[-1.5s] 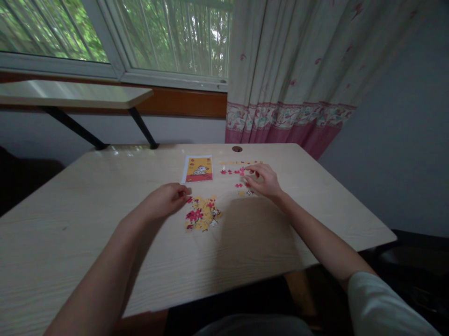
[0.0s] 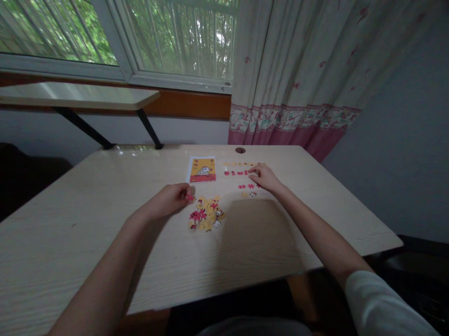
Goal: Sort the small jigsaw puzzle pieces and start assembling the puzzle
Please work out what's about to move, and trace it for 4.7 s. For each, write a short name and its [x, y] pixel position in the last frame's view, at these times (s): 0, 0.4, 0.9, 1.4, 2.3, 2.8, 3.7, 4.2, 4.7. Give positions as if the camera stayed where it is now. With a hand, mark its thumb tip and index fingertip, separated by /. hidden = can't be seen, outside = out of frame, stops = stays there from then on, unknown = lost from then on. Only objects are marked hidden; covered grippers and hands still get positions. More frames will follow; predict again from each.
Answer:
pink puzzle piece: [191, 198] [211, 191] [220, 196] [241, 174] [256, 170] [253, 173] stops
left hand: [193, 200]/[189, 200] [211, 192]/[207, 190] [216, 195]/[216, 194] [198, 190]/[199, 190] [200, 195]/[202, 195] [200, 197]/[201, 198] [195, 199]/[201, 196] [192, 201]/[197, 199] [191, 203]/[196, 200]
right hand: [250, 175]/[248, 173] [230, 189]/[228, 187] [225, 195]/[225, 195] [246, 176]/[244, 175] [260, 170]/[259, 169] [256, 172]/[255, 172] [253, 174]/[251, 175] [230, 194]/[229, 195] [228, 198]/[226, 200]

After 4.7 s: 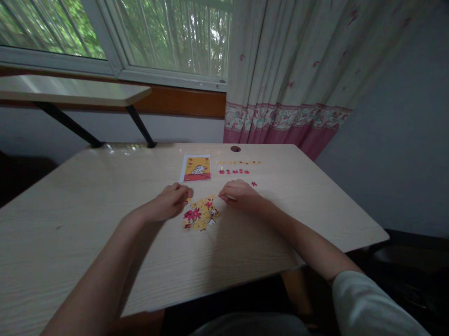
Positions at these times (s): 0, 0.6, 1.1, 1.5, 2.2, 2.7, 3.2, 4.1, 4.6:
yellow puzzle piece with red marks: [190, 200] [196, 188] [213, 190] [215, 192] [228, 180] [233, 174] [265, 163] stops
left hand: [185, 202]/[191, 199] [198, 190]/[199, 191] unknown
right hand: [223, 197]/[221, 199] [223, 197]/[221, 198] [219, 193]/[219, 193] [220, 193]/[220, 193] [232, 180]/[230, 180] [238, 174]/[236, 173] [266, 162]/[265, 163] [270, 162]/[268, 162] [237, 181]/[234, 181]

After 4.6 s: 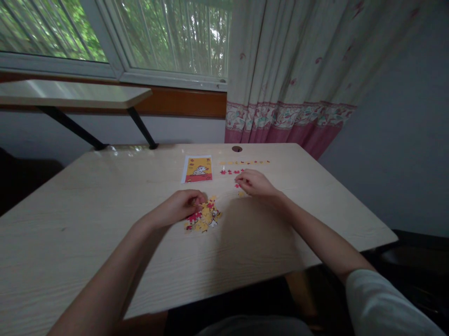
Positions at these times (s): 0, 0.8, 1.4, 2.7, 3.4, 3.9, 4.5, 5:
yellow puzzle piece: [203, 205] [216, 201] [236, 177] [226, 166] stops
yellow puzzle piece: hidden hidden hidden hidden [222, 203] [216, 199] [213, 195] [243, 174]
left hand: [204, 209]/[204, 208] [214, 205]/[214, 197] [204, 193]/[201, 194] [201, 200]/[203, 201] [204, 202]/[207, 204] [213, 205]/[214, 207] [211, 197]/[209, 201] [203, 202]/[205, 203]
right hand: [239, 181]/[236, 182] [221, 203]/[220, 202] [241, 178]/[239, 178] [230, 166]/[228, 167] [224, 207]/[223, 202] [217, 201]/[217, 199] [217, 195]/[218, 194] [248, 176]/[247, 176]

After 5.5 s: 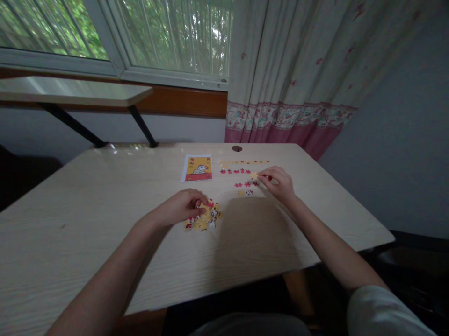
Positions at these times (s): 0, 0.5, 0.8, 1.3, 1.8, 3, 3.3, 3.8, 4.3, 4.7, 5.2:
yellow puzzle piece: [254, 175] [257, 186] [258, 191] stops
yellow puzzle piece: hidden hidden hidden [205, 205] [222, 200] [224, 199] [224, 201] [224, 203] [255, 172] stops
left hand: [204, 210]/[207, 208] [205, 209]/[207, 209] [204, 210]/[204, 210] [208, 208]/[200, 211] [221, 201]/[215, 204] [225, 202]/[223, 196] [222, 206]/[221, 196] [223, 204]/[221, 196] [218, 214]/[219, 210] stops
right hand: [259, 177]/[258, 177] [261, 186]/[261, 187] [263, 191]/[262, 192] [262, 187]/[261, 188] [227, 203]/[227, 204] [227, 203]/[228, 202] [228, 205]/[226, 204] [229, 206]/[227, 205] [259, 174]/[257, 174] stops

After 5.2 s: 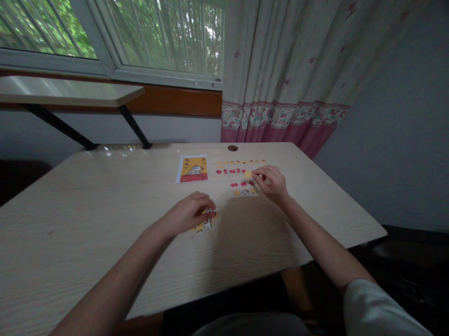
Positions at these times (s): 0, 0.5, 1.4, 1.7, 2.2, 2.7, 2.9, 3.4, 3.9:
yellow puzzle piece: [248, 175] [243, 173] [229, 165] stops
white, black and yellow puzzle piece: hidden hidden [210, 197] [212, 195] [215, 197] [226, 184] [238, 170] [243, 169] [254, 181]
left hand: [214, 213]/[216, 212] [214, 212]/[215, 212] [208, 199]/[212, 198] [210, 196]/[211, 192] [213, 198]/[214, 195] [208, 199]/[211, 198] [204, 211]/[204, 211] [204, 219]/[202, 217] [207, 217]/[206, 221]
right hand: [253, 176]/[252, 176] [248, 174]/[246, 174] [234, 165]/[231, 166] [225, 191]/[223, 191] [221, 198]/[220, 197] [233, 184]/[232, 185] [247, 172]/[245, 172] [251, 170]/[249, 170] [260, 180]/[260, 182]

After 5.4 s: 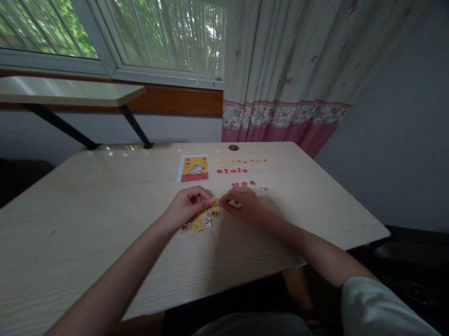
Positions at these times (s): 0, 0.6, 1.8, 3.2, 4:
yellow puzzle piece: [216, 202] [225, 188] [219, 196] [243, 173] [237, 164]
left hand: [215, 202]/[209, 204] [213, 196]/[212, 199] [218, 200]/[216, 201] [208, 204]/[210, 203] [203, 199]/[205, 201]
right hand: [222, 204]/[221, 204] [231, 190]/[230, 191] [222, 200]/[220, 194] [249, 174]/[247, 173] [239, 165]/[239, 165]

